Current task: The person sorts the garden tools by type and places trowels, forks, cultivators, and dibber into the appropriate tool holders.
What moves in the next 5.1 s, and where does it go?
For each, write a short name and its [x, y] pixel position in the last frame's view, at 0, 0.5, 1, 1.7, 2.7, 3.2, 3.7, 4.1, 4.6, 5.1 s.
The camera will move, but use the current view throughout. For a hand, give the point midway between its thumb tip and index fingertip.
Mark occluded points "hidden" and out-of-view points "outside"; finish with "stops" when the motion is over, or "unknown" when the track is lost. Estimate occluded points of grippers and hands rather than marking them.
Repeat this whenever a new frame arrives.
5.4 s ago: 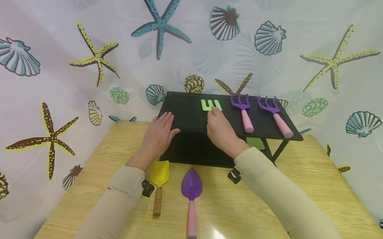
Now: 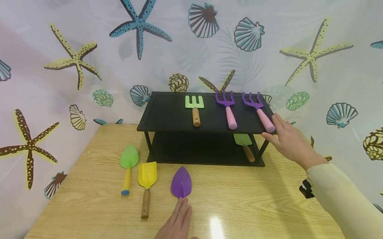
purple trowel with pink handle: [181, 197] [181, 197] [183, 194] [203, 168] [217, 148] [219, 143] stops
left hand: [196, 216] [185, 210] [185, 204] [201, 185] [220, 153] [223, 150] [223, 151] [222, 150] [226, 150] [226, 148]

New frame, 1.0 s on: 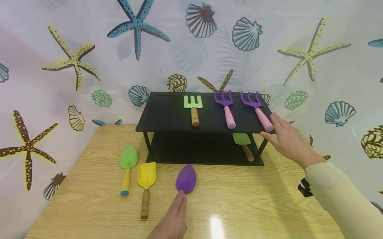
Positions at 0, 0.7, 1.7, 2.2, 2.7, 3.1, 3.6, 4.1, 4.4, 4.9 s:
purple trowel with pink handle: [183, 194] [201, 168] [216, 147] [218, 143] stops
left hand: [184, 204] [200, 184] [219, 152] [222, 150] [222, 150] [221, 149] [225, 150] [225, 148] [218, 150] [194, 160]

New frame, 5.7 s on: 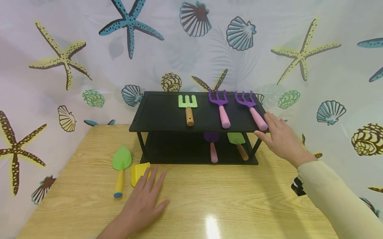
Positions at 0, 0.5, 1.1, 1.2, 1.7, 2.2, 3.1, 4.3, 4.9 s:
yellow shovel with wooden handle: [141, 189] [141, 189] [141, 189] [141, 189] [141, 189] [145, 186] [167, 165] [185, 143] [186, 142]
left hand: [170, 182] [163, 190] [158, 191] [157, 193] [147, 193] [152, 190] [169, 169] [191, 147] [195, 145]

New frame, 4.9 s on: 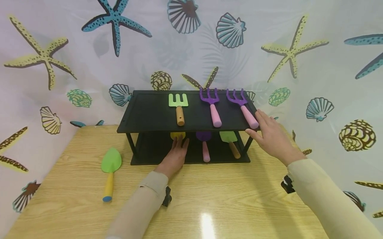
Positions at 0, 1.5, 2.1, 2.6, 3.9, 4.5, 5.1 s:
green trowel with yellow handle and blue end: [110, 174] [110, 174] [110, 174] [110, 174] [109, 173] [110, 175] [120, 179]
left hand: [187, 144] [174, 158] [153, 171] [132, 173] [119, 177] [118, 178] [125, 182]

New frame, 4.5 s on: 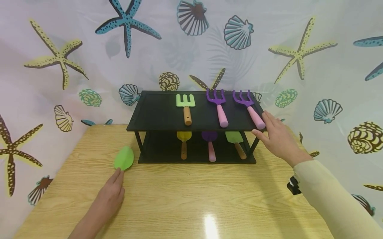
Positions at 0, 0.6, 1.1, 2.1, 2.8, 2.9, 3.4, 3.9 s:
green trowel with yellow handle and blue end: [119, 172] [128, 176] [131, 179] [151, 157] [156, 146] [156, 145] [157, 143] [156, 142]
left hand: [126, 176] [133, 179] [136, 183] [155, 160] [162, 149] [162, 148] [164, 146] [164, 145]

